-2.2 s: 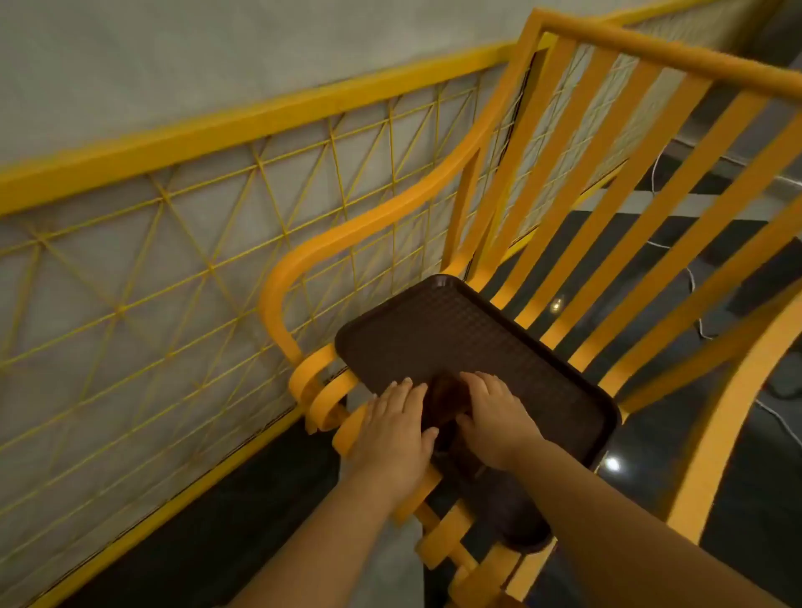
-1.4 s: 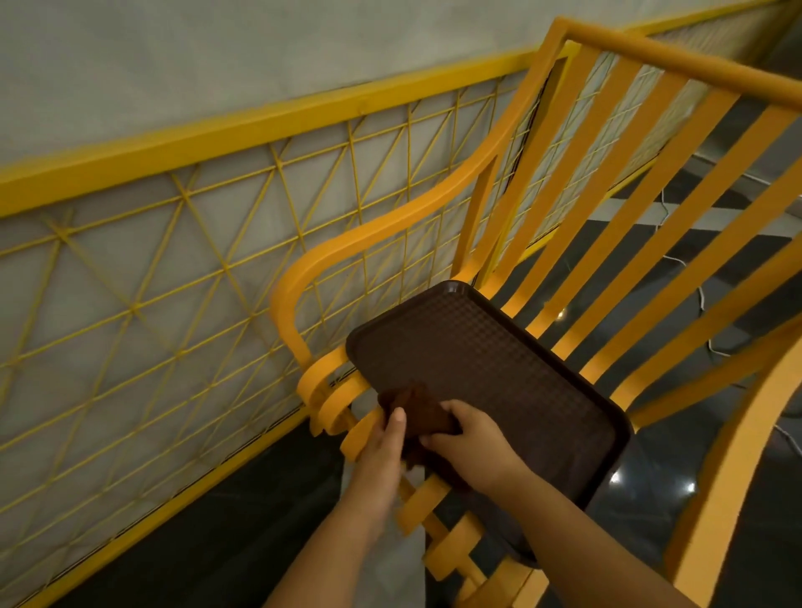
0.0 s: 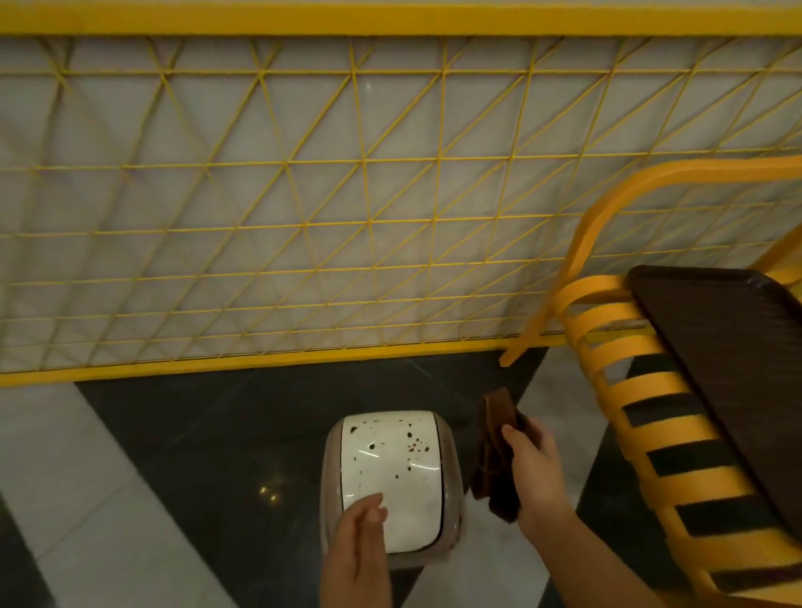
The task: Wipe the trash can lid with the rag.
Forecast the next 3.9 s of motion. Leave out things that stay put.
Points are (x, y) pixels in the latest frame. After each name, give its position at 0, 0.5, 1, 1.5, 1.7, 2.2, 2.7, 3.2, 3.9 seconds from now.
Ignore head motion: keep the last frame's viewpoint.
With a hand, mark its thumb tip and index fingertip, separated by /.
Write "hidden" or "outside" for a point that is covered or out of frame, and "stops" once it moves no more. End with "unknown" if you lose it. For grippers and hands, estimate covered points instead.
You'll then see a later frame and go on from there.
dark brown rag: (496, 454) (495, 498) (488, 487) (450, 445) (452, 449) (460, 472) (450, 452) (449, 460) (454, 506)
left hand: (377, 506)/(386, 500) (364, 537)/(346, 509) (398, 506)/(372, 456) (416, 492)/(393, 433) (419, 491)/(395, 430) (420, 487)/(397, 428) stops
right hand: (505, 429)/(522, 415) (505, 467)/(510, 452) (487, 466)/(493, 451) (454, 442)/(458, 417) (453, 449)/(458, 426) (457, 481)/(458, 465) (447, 453)/(450, 436) (446, 464)/(448, 448) (443, 524)/(445, 506)

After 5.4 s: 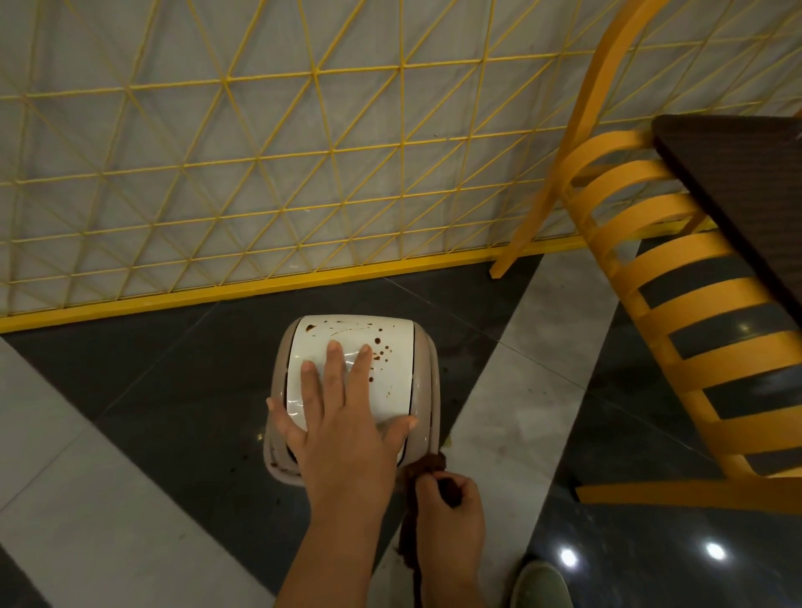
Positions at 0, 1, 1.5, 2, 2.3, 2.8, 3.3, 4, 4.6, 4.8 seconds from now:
dark brown rag: (416, 495) (442, 459) (412, 526) (417, 500) (430, 462) (412, 514) (434, 447) (437, 432) (390, 526) (416, 503)
small beige trash can with white swing lid: (353, 399) (353, 399) (344, 414) (339, 405) (338, 410) (338, 406) (332, 405) (332, 403) (321, 446) (316, 441)
left hand: (410, 402)/(358, 333) (408, 401)/(356, 333) (410, 412)/(361, 336) (406, 410)/(361, 334) (405, 411)/(362, 336) (402, 410)/(361, 335) (401, 410)/(360, 336) (399, 410)/(359, 335) (400, 443)/(354, 358) (396, 432)/(357, 354)
right hand: (412, 477)/(422, 480) (436, 416)/(428, 418) (415, 476)/(407, 477) (416, 450)/(415, 447) (426, 417)/(422, 419) (412, 465)/(410, 465) (433, 389)/(427, 396) (434, 380)/(427, 388) (409, 474)/(399, 473) (429, 451)/(422, 447)

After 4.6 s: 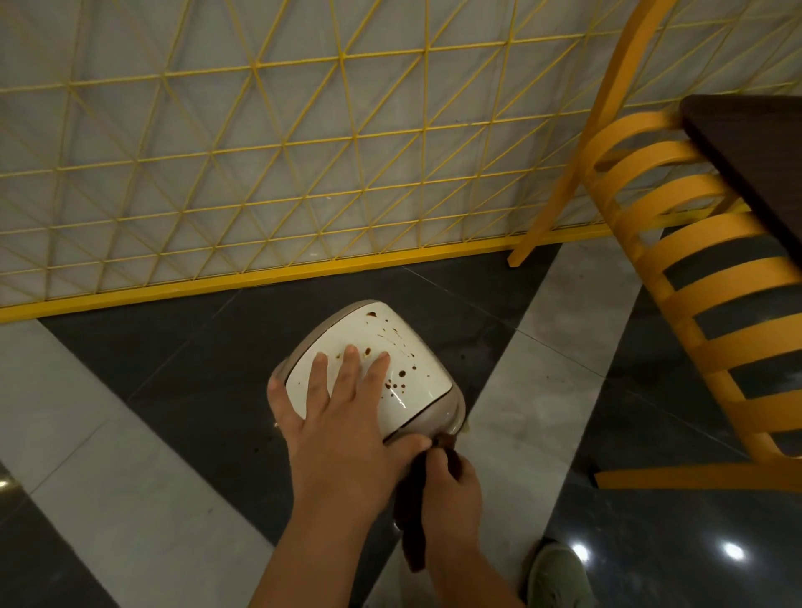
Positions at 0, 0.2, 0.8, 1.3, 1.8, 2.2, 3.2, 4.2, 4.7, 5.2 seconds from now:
dark brown rag: (414, 499) (438, 478) (457, 399) (449, 430) (427, 491) (437, 448) (426, 490) (393, 514) (444, 430) (407, 485)
small beige trash can with white swing lid: (367, 395) (367, 391) (366, 382) (364, 379) (353, 381) (344, 382) (353, 389) (348, 405) (343, 400) (344, 398)
left hand: (426, 416)/(382, 333) (422, 406)/(384, 330) (418, 402)/(380, 327) (413, 405)/(378, 325) (380, 414)/(344, 330) (396, 395)/(329, 333) (399, 409)/(351, 334) (371, 438)/(340, 354) (366, 428)/(340, 347) (359, 424)/(332, 352)
right hand: (432, 451)/(422, 450) (451, 429)/(444, 425) (459, 397)/(458, 383) (461, 385)/(458, 374) (439, 446)/(437, 436) (436, 389)/(433, 382) (431, 435)/(428, 432) (413, 462)/(408, 459) (450, 378)/(443, 384) (424, 433)/(421, 431)

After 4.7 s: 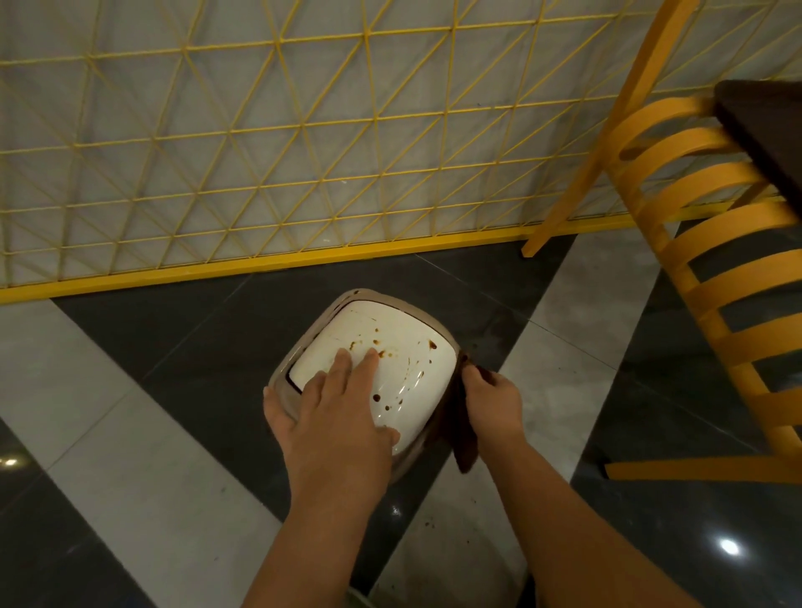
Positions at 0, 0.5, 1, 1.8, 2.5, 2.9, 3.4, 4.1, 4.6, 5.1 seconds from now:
dark brown rag: (461, 416) (425, 469) (450, 436) (448, 443) (446, 494) (449, 459) (455, 402) (446, 446) (422, 491) (428, 495)
small beige trash can with white swing lid: (366, 382) (367, 381) (366, 373) (372, 382) (373, 380) (367, 381) (360, 396) (360, 397) (359, 395) (360, 410)
left hand: (388, 411)/(365, 330) (382, 406)/(356, 334) (373, 402)/(355, 328) (411, 404)/(389, 332) (403, 401)/(387, 329) (405, 407)/(385, 332) (417, 428)/(393, 342) (417, 428)/(393, 343) (422, 425)/(393, 342) (422, 448)/(396, 363)
right hand: (468, 364)/(461, 371) (442, 418)/(438, 417) (459, 384)/(448, 396) (462, 411)/(458, 394) (455, 467)/(453, 459) (448, 401)/(445, 402) (449, 368)/(447, 377) (445, 412)/(444, 412) (442, 443)/(432, 442) (441, 435)/(434, 438)

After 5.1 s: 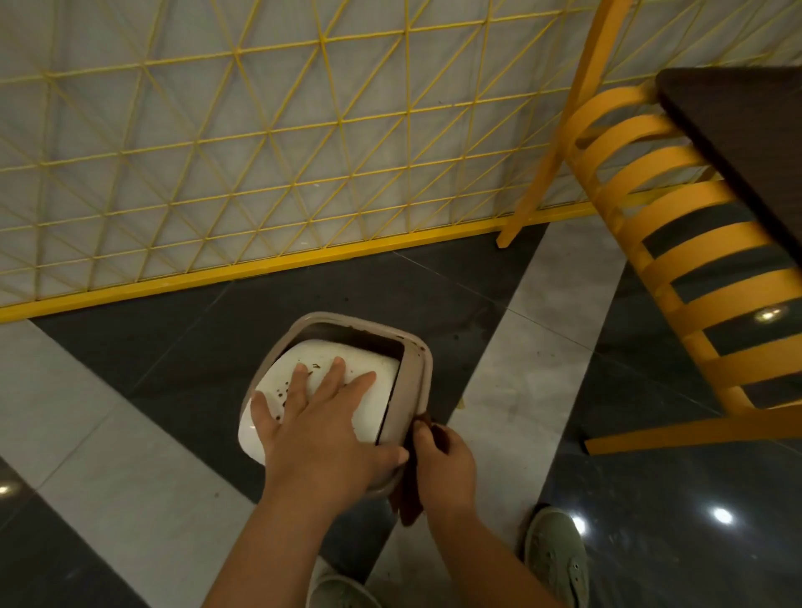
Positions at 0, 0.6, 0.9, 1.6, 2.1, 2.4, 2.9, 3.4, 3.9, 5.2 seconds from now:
dark brown rag: (410, 479) (429, 383) (432, 428) (433, 383) (421, 366) (423, 412) (429, 384) (375, 419) (367, 420) (385, 382)
small beige trash can with white swing lid: (336, 401) (329, 400) (333, 399) (329, 398) (329, 397) (331, 395) (319, 404) (305, 409) (305, 406) (295, 399)
left hand: (397, 432)/(369, 354) (391, 431)/(368, 354) (395, 428)/(368, 350) (384, 429)/(322, 350) (384, 431)/(322, 351) (382, 425)/(318, 347) (348, 445)/(316, 351) (343, 439)/(291, 360) (338, 440)/(297, 360) (332, 433)/(272, 353)
right hand: (420, 421)/(413, 425) (414, 380)/(411, 366) (417, 431)/(413, 416) (424, 373)/(418, 355) (413, 368)/(403, 347) (409, 416)/(401, 388) (425, 391)/(417, 369) (360, 432)/(356, 390) (357, 442)/(343, 411) (382, 385)/(374, 367)

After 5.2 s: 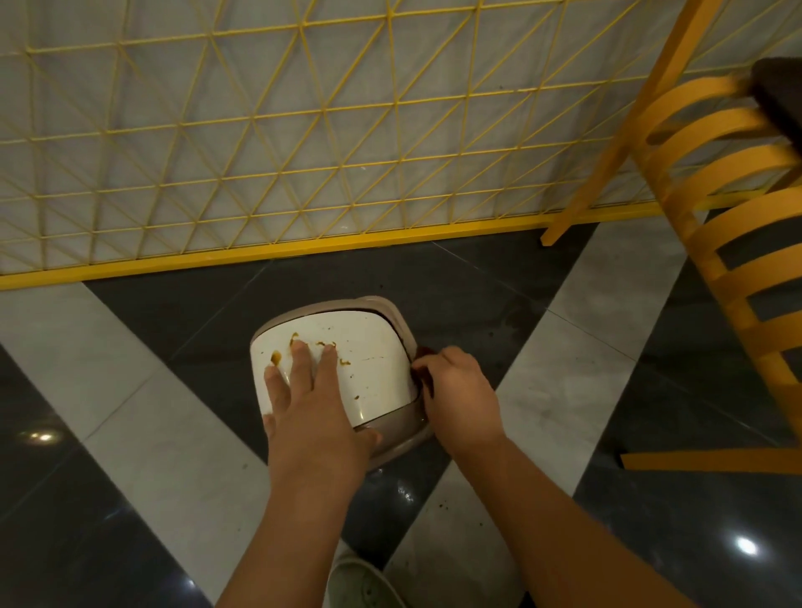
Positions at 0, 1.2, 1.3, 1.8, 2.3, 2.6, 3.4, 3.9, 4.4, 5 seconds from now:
dark brown rag: (425, 374) (422, 445) (437, 407) (441, 407) (449, 390) (426, 447) (417, 462) (456, 404) (434, 418) (403, 431)
small beige trash can with white swing lid: (338, 382) (350, 399) stops
left hand: (372, 421)/(319, 334) (346, 434)/(290, 338) (349, 432)/(293, 338) (350, 431)/(297, 336) (347, 432)/(299, 335) (350, 432)/(300, 334) (355, 428)/(299, 332) (353, 402)/(297, 333) (347, 398)/(299, 332) (348, 397)/(299, 331)
right hand: (423, 377)/(415, 357) (415, 452)/(408, 429) (430, 411)/(424, 396) (434, 411)/(427, 395) (450, 373)/(447, 361) (429, 415)/(426, 402) (405, 472)/(401, 451) (453, 390)/(459, 367) (424, 411)/(423, 393) (392, 417)/(391, 401)

